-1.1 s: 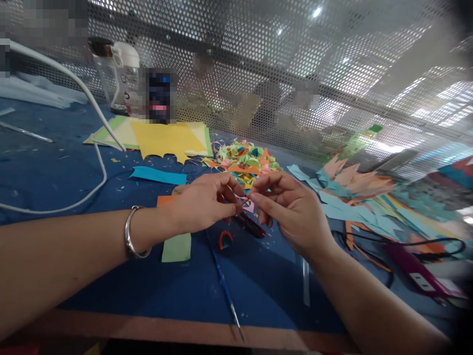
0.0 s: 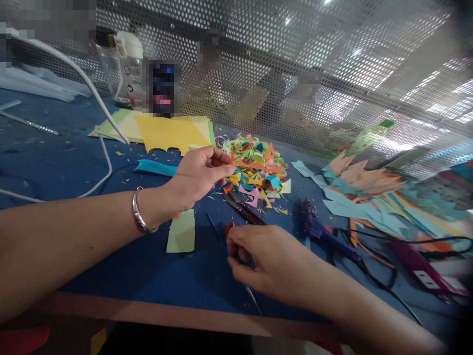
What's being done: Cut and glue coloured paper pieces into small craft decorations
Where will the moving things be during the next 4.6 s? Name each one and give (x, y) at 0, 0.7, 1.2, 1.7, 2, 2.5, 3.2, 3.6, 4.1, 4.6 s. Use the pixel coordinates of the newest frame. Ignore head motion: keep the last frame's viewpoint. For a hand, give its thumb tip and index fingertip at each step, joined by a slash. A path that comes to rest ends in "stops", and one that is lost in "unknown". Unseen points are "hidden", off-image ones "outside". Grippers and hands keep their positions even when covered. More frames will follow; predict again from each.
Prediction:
thin blue paintbrush: (225, 250) (247, 221) (264, 198) (264, 197) (262, 198) (258, 198) stops
small orange paper strip: (234, 170) (232, 165) (236, 187) (240, 196) (239, 195) (234, 202) (238, 200) stops
left hand: (236, 170)/(232, 165) (234, 165)/(230, 161) (240, 186)/(238, 179) (245, 201)/(245, 193) (244, 203)/(245, 195) (252, 177)/(237, 200) (252, 197)/(239, 203) (248, 200)/(244, 197) (254, 193)/(256, 184) (248, 196)/(245, 194)
right hand: (238, 262)/(236, 262) (246, 256)/(232, 252) (271, 210)/(264, 206) (267, 202)/(261, 202) (266, 202)/(259, 201) (262, 205)/(255, 206) (259, 204)/(253, 203) (257, 202)/(254, 207) (262, 200)/(258, 205) (258, 202)/(255, 208)

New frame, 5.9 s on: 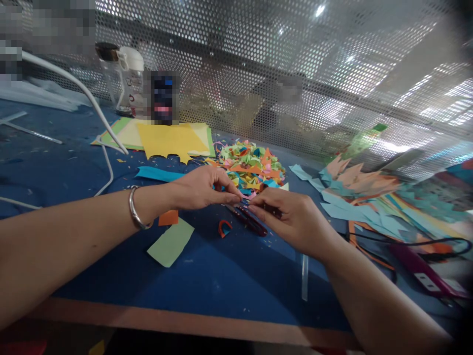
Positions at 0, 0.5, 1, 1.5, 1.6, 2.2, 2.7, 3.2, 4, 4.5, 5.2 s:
thin blue paintbrush: (251, 202) (252, 203) (249, 208) (249, 209) (249, 209) (271, 181) (273, 184) (274, 187) stops
small orange paper strip: hidden hidden (235, 211) (235, 211) (235, 211) (230, 192) (246, 194) (244, 198) stops
left hand: (240, 203)/(238, 204) (243, 203)/(244, 203) (242, 210)/(241, 203) (243, 209)/(237, 206) (242, 210)/(238, 205) (246, 185)/(239, 182) (251, 201)/(249, 189) (248, 204)/(240, 194) (248, 204)/(239, 201) (250, 204)/(237, 202) (248, 202)/(237, 196)
right hand: (253, 208)/(249, 211) (253, 207)/(249, 212) (251, 211)/(250, 218) (251, 212)/(249, 216) (251, 212)/(248, 216) (258, 186)/(254, 204) (264, 182)/(256, 198) (260, 184)/(254, 200) stops

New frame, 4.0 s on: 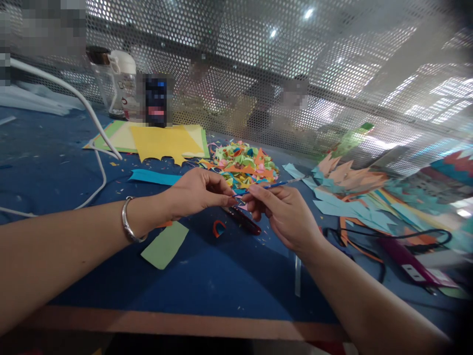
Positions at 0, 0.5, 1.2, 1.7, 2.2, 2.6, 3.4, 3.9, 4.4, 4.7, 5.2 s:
thin blue paintbrush: (265, 187) (265, 189) (266, 188) (266, 187) (266, 187) (266, 186) (274, 188) stops
left hand: (240, 204)/(232, 201) (242, 204)/(230, 203) (240, 203)/(230, 197) (243, 207)/(235, 197) (238, 191)/(237, 200) (243, 189)/(241, 200) (242, 199)/(239, 198) (241, 207)/(236, 197) (242, 204)/(234, 195) (242, 203)/(237, 190) (241, 197)/(235, 187)

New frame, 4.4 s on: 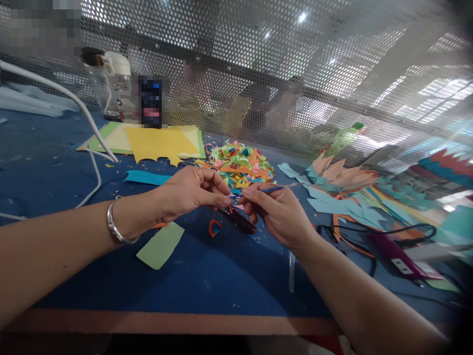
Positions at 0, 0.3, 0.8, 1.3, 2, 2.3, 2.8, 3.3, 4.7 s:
small orange paper strip: (230, 205) (230, 202) (229, 200) (228, 197) (226, 198) (226, 198) (224, 198) (226, 194) (228, 196)
left hand: (236, 204)/(228, 195) (236, 202)/(231, 190) (235, 196)/(230, 186) (238, 201)/(225, 191) (233, 202)/(224, 193) (233, 203)/(222, 193) (231, 203)/(213, 192) (232, 197)/(218, 191) (235, 199)/(226, 193)

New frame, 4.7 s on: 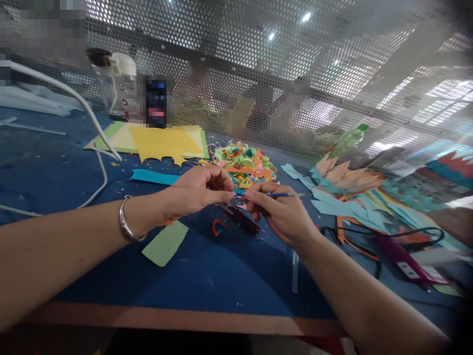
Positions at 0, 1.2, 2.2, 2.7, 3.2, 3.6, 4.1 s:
thin blue paintbrush: (272, 195) (277, 192) (275, 195) (262, 194) (254, 193) (256, 212) (255, 220)
left hand: (240, 199)/(231, 193) (230, 193)/(226, 189) (225, 185)/(224, 181) (224, 212)/(224, 213) (222, 219)/(219, 217) (216, 217)/(219, 218) (229, 199)/(228, 198)
right hand: (243, 192)/(245, 202) (251, 185)/(250, 199) (250, 203)/(270, 215) (243, 199)/(262, 213) (245, 200)/(255, 211) (251, 211)/(263, 217) (244, 202)/(249, 209)

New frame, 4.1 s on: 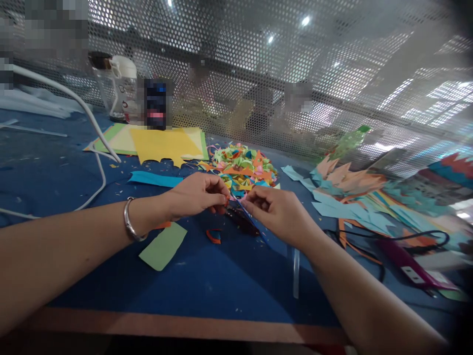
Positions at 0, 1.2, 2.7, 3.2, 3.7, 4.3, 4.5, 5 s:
thin blue paintbrush: (255, 223) hidden hidden (264, 237) (263, 238) (254, 227) hidden hidden
orange and blue paper arch: (214, 236) (214, 236) (214, 236) (214, 236) (214, 236) (214, 236) (217, 239) (228, 207)
small orange paper strip: (227, 200) (232, 202) (234, 200) (235, 199) (237, 199) (238, 201) (235, 206) (234, 206)
left hand: (228, 201)/(228, 200) (236, 203)/(231, 204) (239, 200)/(226, 192) (235, 198)/(224, 190) (239, 200)/(225, 191) (235, 215)/(233, 207) (221, 238)/(215, 231) (226, 207)/(222, 203)
right hand: (244, 204)/(248, 211) (239, 207)/(236, 207) (242, 205)/(239, 204) (241, 204)/(239, 203) (239, 203)/(238, 201) (242, 203)/(241, 204) (237, 210)/(238, 212) (237, 211)/(234, 213)

